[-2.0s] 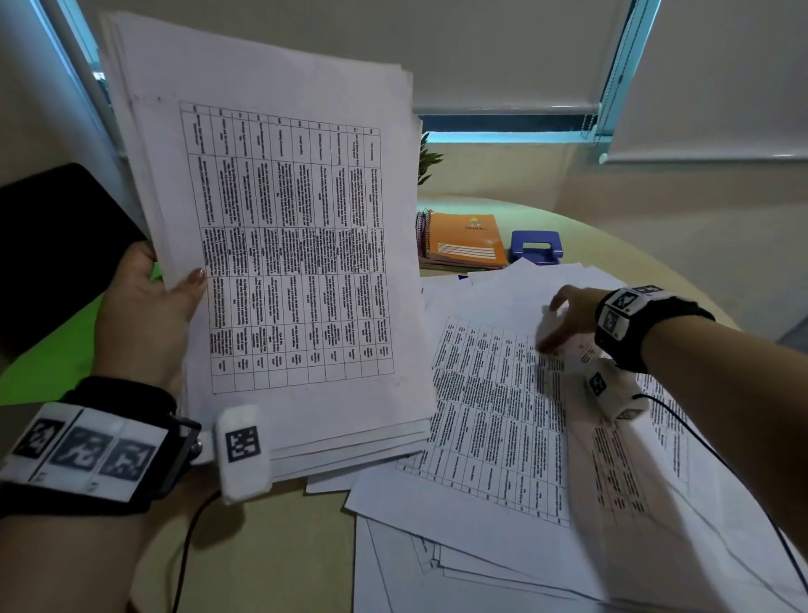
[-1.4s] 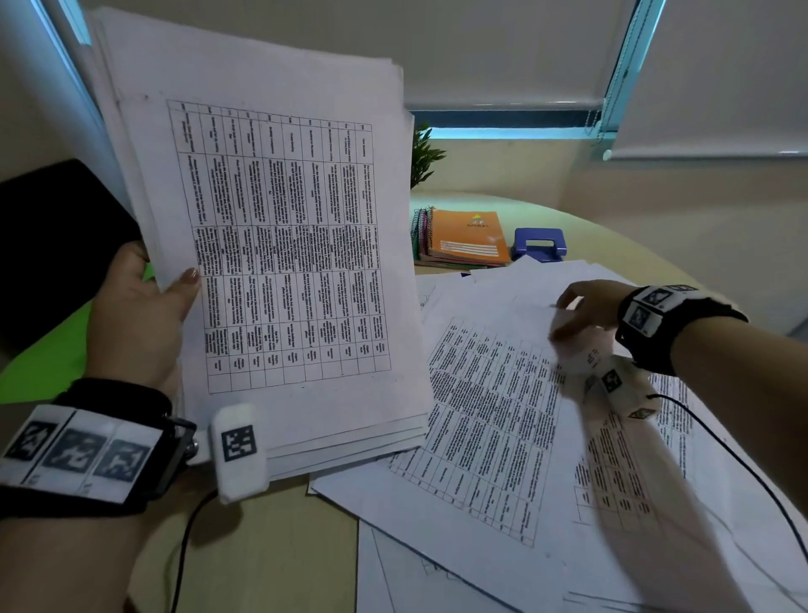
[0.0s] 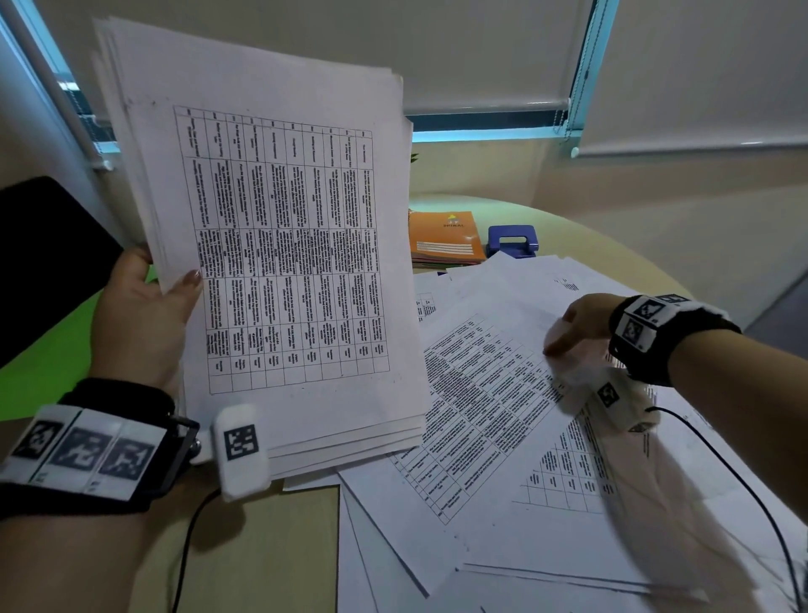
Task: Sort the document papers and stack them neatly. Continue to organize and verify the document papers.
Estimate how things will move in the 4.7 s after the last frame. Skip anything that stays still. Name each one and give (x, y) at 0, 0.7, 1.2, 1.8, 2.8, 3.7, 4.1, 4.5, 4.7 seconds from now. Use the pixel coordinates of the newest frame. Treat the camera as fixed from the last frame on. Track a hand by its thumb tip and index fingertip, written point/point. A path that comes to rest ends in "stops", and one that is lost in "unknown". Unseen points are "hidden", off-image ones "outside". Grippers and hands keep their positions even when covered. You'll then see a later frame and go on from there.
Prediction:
thick stack of printed papers: (280, 250) (281, 248) (283, 245) (284, 250) (263, 226) (293, 245) (279, 237) (271, 223) (294, 212)
printed table sheet: (470, 411) (459, 424) (465, 410) (486, 370) (519, 322) (566, 379) (562, 338) (557, 286) (554, 256)
printed table sheets, thin bunch: hidden hidden hidden hidden (426, 304) (447, 458) stops
left hand: (201, 267)/(194, 251) (199, 265)/(191, 244) (197, 263)/(190, 240) (199, 267)/(186, 239) (177, 238)/(172, 220) (202, 248)/(191, 231) (189, 249)/(177, 231) (187, 240)/(176, 226) (214, 228)/(204, 214)
right hand: (541, 354)/(565, 331) (522, 375)/(539, 316) (525, 349)/(554, 349) (564, 313)/(578, 295) (629, 229)/(623, 224) (653, 249)/(641, 244) unknown

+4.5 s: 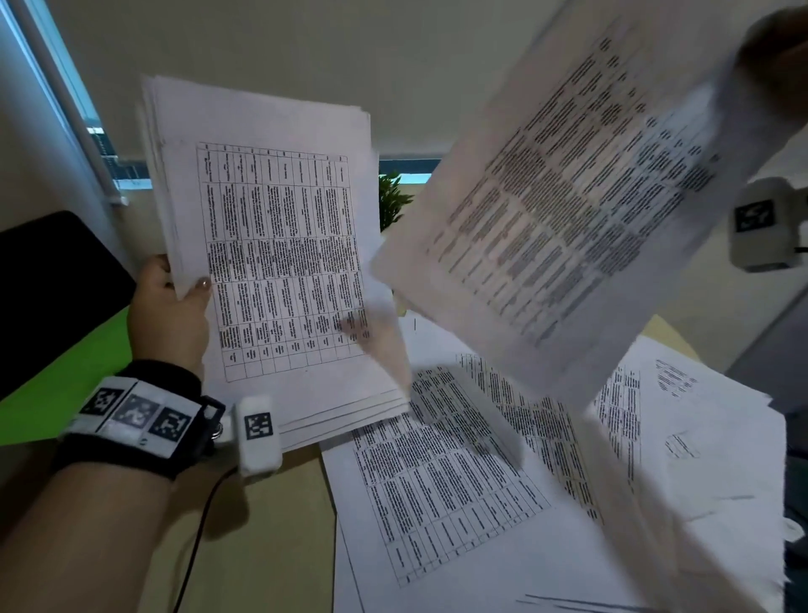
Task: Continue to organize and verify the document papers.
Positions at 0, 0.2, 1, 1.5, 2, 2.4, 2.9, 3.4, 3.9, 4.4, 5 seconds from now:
thick stack of printed papers: (280, 259) (302, 249) (447, 378) (451, 412) (449, 379) (485, 249) (477, 297) (491, 266) (497, 254) (504, 279) (578, 339)
printed table sheet: (540, 318) (536, 290) (470, 382) hidden hidden hidden hidden hidden hidden hidden hidden
printed table sheets, thin bunch: (439, 461) (439, 461) (439, 461) (439, 461) (439, 461) (439, 461) (439, 461) (439, 461) (439, 461) (439, 461) (453, 484)
left hand: (204, 274)/(195, 261) (230, 263)/(221, 250) (367, 341)/(371, 323) (382, 384)/(370, 361) (387, 350)/(381, 318) (382, 259)/(359, 228) (384, 264)/(361, 237) (410, 278)/(390, 258) (394, 275)/(392, 260) (409, 302)/(414, 292) (362, 436)/(316, 410)

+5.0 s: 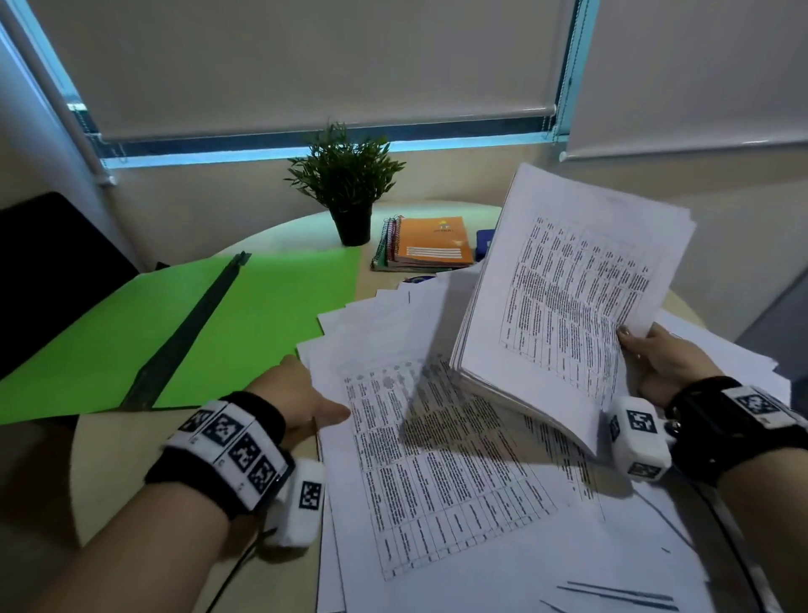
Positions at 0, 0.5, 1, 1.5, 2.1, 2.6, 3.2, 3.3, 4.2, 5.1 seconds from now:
thick stack of printed papers: (574, 307) (583, 307) (580, 307) (577, 310) (581, 309) (570, 316) (568, 322) (568, 322) (559, 324) (538, 342)
printed table sheets, thin bunch: (436, 455) (434, 447) (455, 451) (502, 472) (523, 465) (459, 427) (467, 432) (474, 438) (450, 389) (316, 240)
left hand: (349, 410)/(304, 385) (327, 379)/(305, 384) (362, 391)/(321, 392) (410, 400)/(382, 402) (455, 383)/(434, 348) (394, 356)/(372, 329) (406, 359)/(386, 345) (399, 350)/(386, 346) (416, 330)/(378, 314) (255, 207)/(242, 192)
right hand: (614, 329)/(609, 312) (617, 334)/(607, 318) (616, 338)/(609, 322) (619, 336)/(606, 321) (612, 336)/(601, 320) (620, 339)/(610, 323) (607, 337)/(597, 323) (603, 338)/(601, 324) (613, 336)/(599, 322) (585, 328)/(581, 317)

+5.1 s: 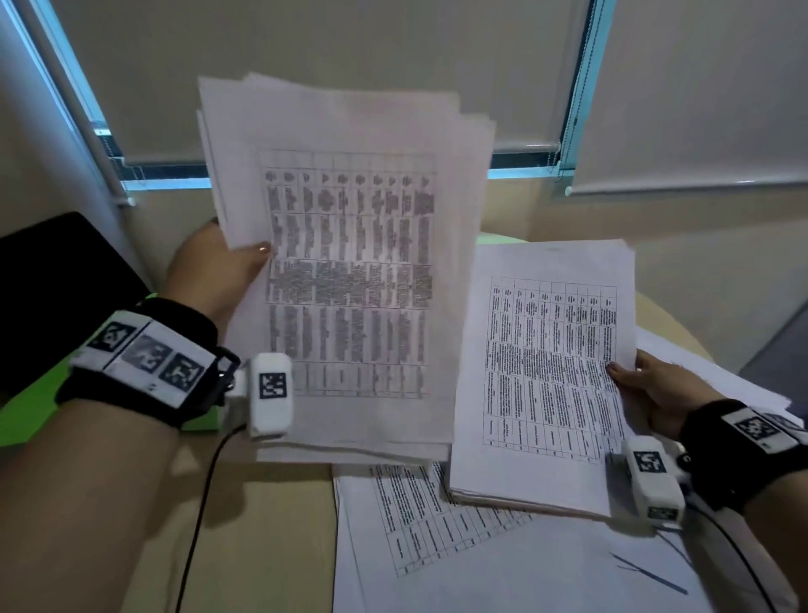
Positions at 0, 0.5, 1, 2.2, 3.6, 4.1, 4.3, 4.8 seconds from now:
thick stack of printed papers: (549, 373) (505, 373) (483, 379) (574, 366) (576, 376) stops
printed table sheets, thin bunch: (350, 276) (477, 352) (473, 363) hidden hidden hidden hidden hidden
printed table sheet: (436, 512) hidden hidden (414, 454) (429, 427) (479, 381) (456, 376) (458, 371)
left hand: (282, 238)/(268, 223) (397, 296)/(387, 301) (421, 307)/(406, 301) (338, 378)/(322, 395) (398, 370)/(386, 375) (469, 411)/(465, 404) (453, 388)/(437, 379) (456, 379)/(445, 383)
right hand: (596, 360)/(592, 350) (567, 344)/(553, 326) (562, 361)/(538, 327) (642, 371)/(637, 351) (643, 376)/(639, 362) (647, 377)/(647, 365) (647, 378)/(646, 365) (644, 379)/(639, 367)

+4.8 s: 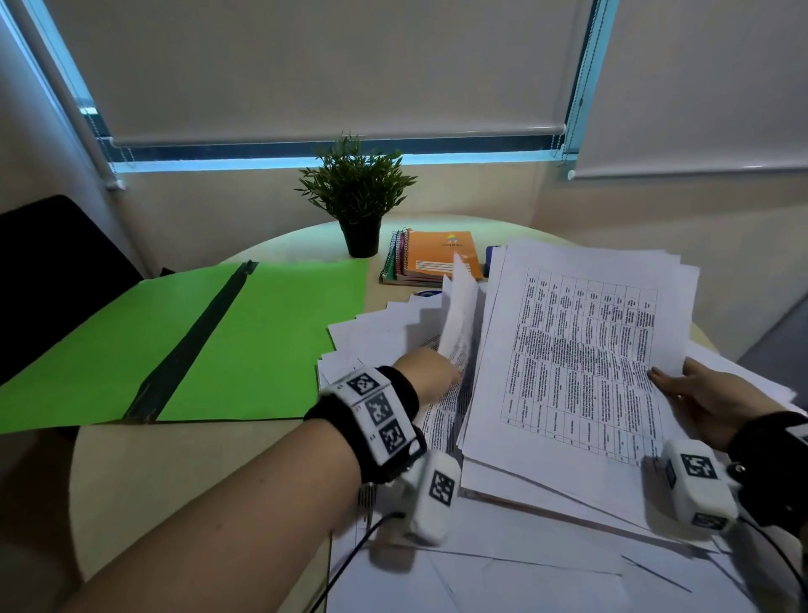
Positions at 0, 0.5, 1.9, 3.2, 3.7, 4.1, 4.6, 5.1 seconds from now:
thick stack of printed papers: (581, 369) (582, 368) (605, 352) (616, 356) stops
printed table sheet: (457, 360) (435, 376) (503, 315) hidden hidden hidden hidden hidden
printed table sheet: hidden hidden hidden (467, 364) (468, 369) (464, 375) (502, 483) (499, 487)
left hand: (455, 370)/(444, 373) (413, 350)/(396, 347) (430, 282)/(424, 260) (447, 366)/(404, 338) (454, 378)/(404, 339) (453, 357)/(432, 331) (435, 458)/(422, 461) (373, 393)/(348, 372)
right hand: (648, 370)/(644, 358) (648, 370)/(634, 359) (610, 336)/(600, 310) (686, 367)/(680, 350) (696, 367)/(674, 352) (687, 379)/(678, 357) (687, 376)/(674, 361) (665, 364)/(666, 352)

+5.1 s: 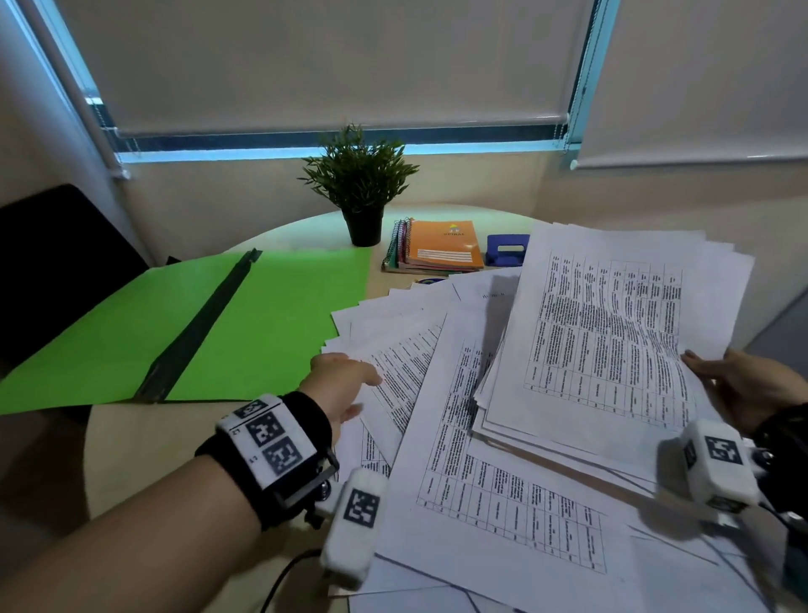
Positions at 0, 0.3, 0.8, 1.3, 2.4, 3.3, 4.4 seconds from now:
thick stack of printed papers: (610, 344) (611, 342) (613, 342) (613, 342) (605, 340) (540, 327) (594, 331)
printed table sheet: (401, 373) (401, 372) (411, 339) (385, 382) (401, 289) (505, 320) hidden
left hand: (375, 374)/(351, 354) (363, 372)/(338, 352) (376, 344)/(375, 334) (375, 330)/(363, 319) (323, 223)/(326, 211) (411, 248)/(402, 242) (392, 310)/(379, 321)
right hand: (661, 347)/(662, 336) (668, 349)/(677, 334) (668, 348)/(685, 335) (673, 348)/(685, 337) (683, 349)/(688, 338) (589, 319)/(577, 293) (647, 332)/(657, 294)

